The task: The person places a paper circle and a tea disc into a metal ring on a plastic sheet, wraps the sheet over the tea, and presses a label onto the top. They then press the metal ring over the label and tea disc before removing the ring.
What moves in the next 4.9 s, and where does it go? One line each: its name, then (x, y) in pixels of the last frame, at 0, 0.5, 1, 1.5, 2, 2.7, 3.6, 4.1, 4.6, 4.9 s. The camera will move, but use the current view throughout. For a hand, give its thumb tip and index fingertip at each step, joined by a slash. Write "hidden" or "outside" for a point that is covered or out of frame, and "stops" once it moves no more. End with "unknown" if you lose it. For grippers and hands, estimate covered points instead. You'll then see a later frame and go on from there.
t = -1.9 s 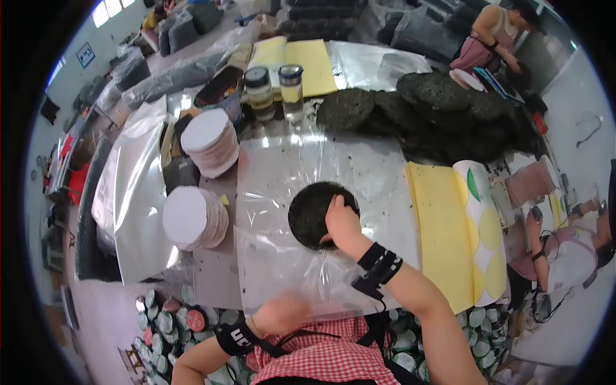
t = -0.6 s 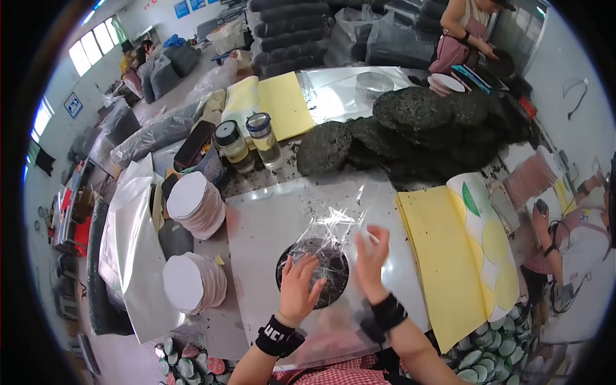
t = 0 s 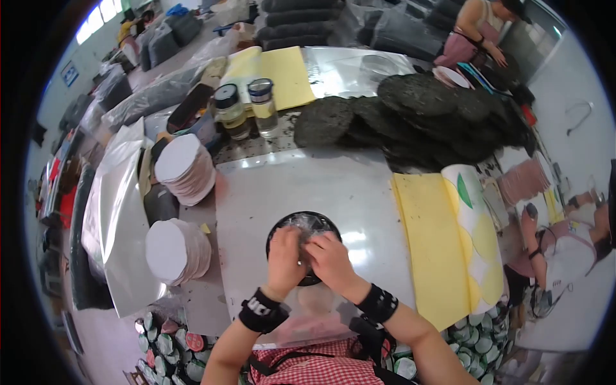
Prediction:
metal ring mold: (303, 248) (303, 248) (303, 248) (303, 248) (341, 268) (309, 282) (306, 319) (303, 243) stops
dark tea disc: (323, 121) (323, 121) (323, 121) (323, 121) (323, 121) (323, 121) (323, 121) (323, 121) (323, 121) (312, 130)
clear plastic sheet: hidden hidden hidden hidden hidden (279, 256) (293, 257) (298, 242) (304, 243) (304, 243)
round green and white label: (467, 188) (468, 185) (344, 234) (299, 248) (299, 246) hidden hidden hidden hidden hidden
white paper circle: (167, 250) (167, 250) (167, 250) (167, 250) (167, 250) (167, 250) (167, 250) (167, 250) (169, 249) (298, 238)
right hand: (309, 251)/(307, 245) (457, 197)/(462, 193) (342, 265)/(349, 236) (298, 249)/(302, 216) (289, 273)/(280, 243) (343, 299)/(345, 263) (331, 343)/(332, 330) (325, 300)/(328, 273) (343, 144)/(347, 150) (337, 139)/(343, 154)

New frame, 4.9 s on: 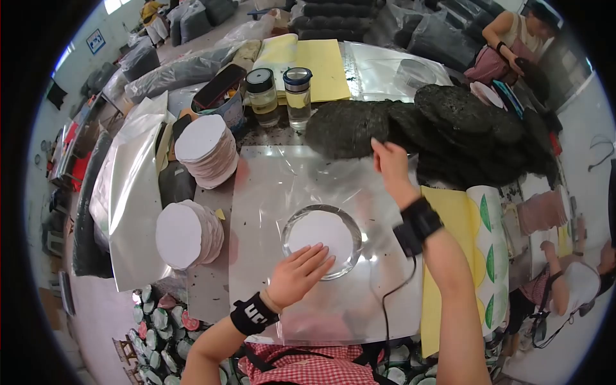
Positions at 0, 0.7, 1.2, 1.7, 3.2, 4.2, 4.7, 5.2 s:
dark tea disc: (346, 129) (328, 220) (318, 242) (323, 241) (318, 253) stops
clear plastic sheet: (321, 242) (321, 242) (321, 242) (321, 242) (322, 244) (318, 246) (320, 252) (327, 257)
white paper circle: (320, 241) (319, 263) hidden hidden hidden hidden hidden hidden
left hand: (312, 276)/(324, 260) (306, 241)/(304, 216) (315, 270)/(310, 224) (312, 256)/(311, 225) (321, 267)/(309, 263) (320, 269)/(320, 255) (333, 281)/(326, 239) (326, 270)/(330, 239)
right hand: (372, 143)/(376, 159) (362, 235)/(364, 249) (336, 267)/(353, 222) (330, 237)/(335, 226) (348, 250)/(375, 227) (330, 246)/(327, 247) (328, 264)/(329, 263) (441, 272)/(445, 268)

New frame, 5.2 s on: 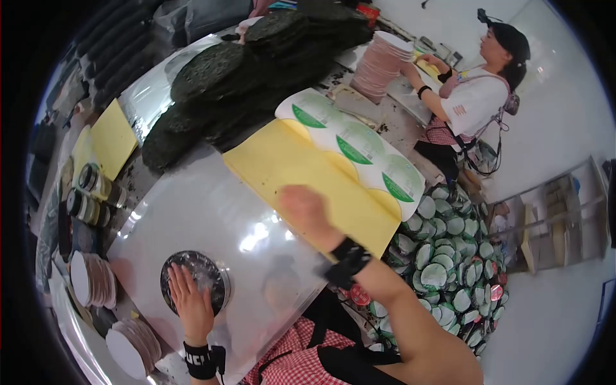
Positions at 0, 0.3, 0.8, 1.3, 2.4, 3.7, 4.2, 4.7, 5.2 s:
metal ring mold: (195, 285) (195, 285) (195, 285) (195, 285) (199, 293) (179, 271) (182, 278) stops
dark tea disc: hidden hidden hidden hidden hidden hidden hidden (146, 220) (180, 272)
clear plastic sheet: (193, 282) (194, 282) (196, 282) (183, 286) (181, 294) hidden hidden hidden hidden
round green and white label: (401, 179) (400, 179) (402, 175) (225, 264) (185, 289) hidden hidden hidden hidden
white paper circle: (126, 353) (126, 353) (126, 353) (126, 353) (126, 353) (126, 353) (122, 352) (173, 277) hidden
right hand: (290, 208)/(290, 201) (391, 202)/(397, 192) (406, 184)/(410, 184) (250, 267)/(234, 237) (196, 312)/(166, 297) (220, 304)/(211, 284) (219, 133)/(204, 113) (195, 236)/(180, 231) (191, 265)/(173, 244)

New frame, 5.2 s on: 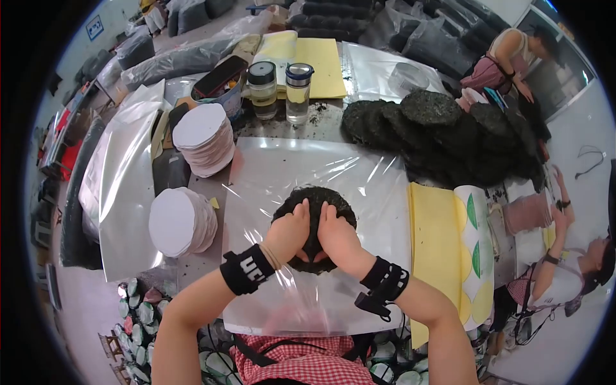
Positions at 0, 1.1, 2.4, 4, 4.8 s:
clear plastic sheet: (315, 234) (314, 237) (317, 224) (322, 242) (331, 242)
round green and white label: (482, 257) (482, 257) (482, 257) hidden (466, 254)
left hand: (300, 258)/(301, 204) (331, 282)/(319, 238) (315, 241)/(301, 218) (330, 262)/(325, 226) (462, 263)/(463, 258)
right hand: (324, 231)/(329, 204) (321, 248)/(328, 227) (322, 244)/(311, 231) (507, 292)/(506, 287) (450, 284)/(463, 273)

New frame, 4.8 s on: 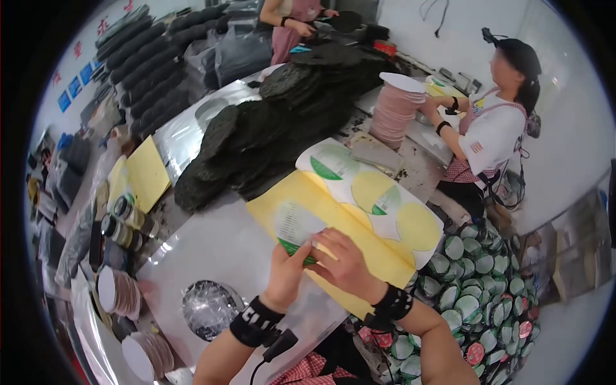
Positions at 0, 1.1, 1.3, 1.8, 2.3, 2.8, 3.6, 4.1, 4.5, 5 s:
round green and white label: (299, 231) (375, 189) stops
left hand: (305, 241)/(310, 233) (365, 202)/(354, 196) stops
right hand: (314, 267)/(312, 249) (381, 186)/(390, 180) stops

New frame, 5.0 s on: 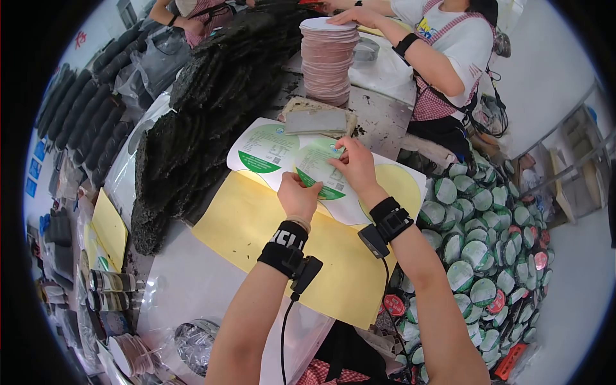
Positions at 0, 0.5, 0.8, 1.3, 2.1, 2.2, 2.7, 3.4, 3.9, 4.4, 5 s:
left hand: (320, 185)/(302, 181) (319, 185)/(302, 183) (321, 184)/(308, 185) (318, 185)/(305, 185) (311, 207)/(299, 208) (320, 232)/(311, 232) (323, 301)/(320, 298) (315, 330)/(313, 325) (308, 339)/(305, 333) stops
right hand: (330, 163)/(339, 149) (331, 163)/(336, 149) (331, 163)/(338, 149) (330, 164)/(335, 148) (368, 158)/(367, 153) (369, 171)/(368, 169) (368, 233)/(370, 226) (387, 237)/(388, 231) (391, 229)/(397, 229) (390, 224)/(398, 225) (391, 224)/(398, 223)

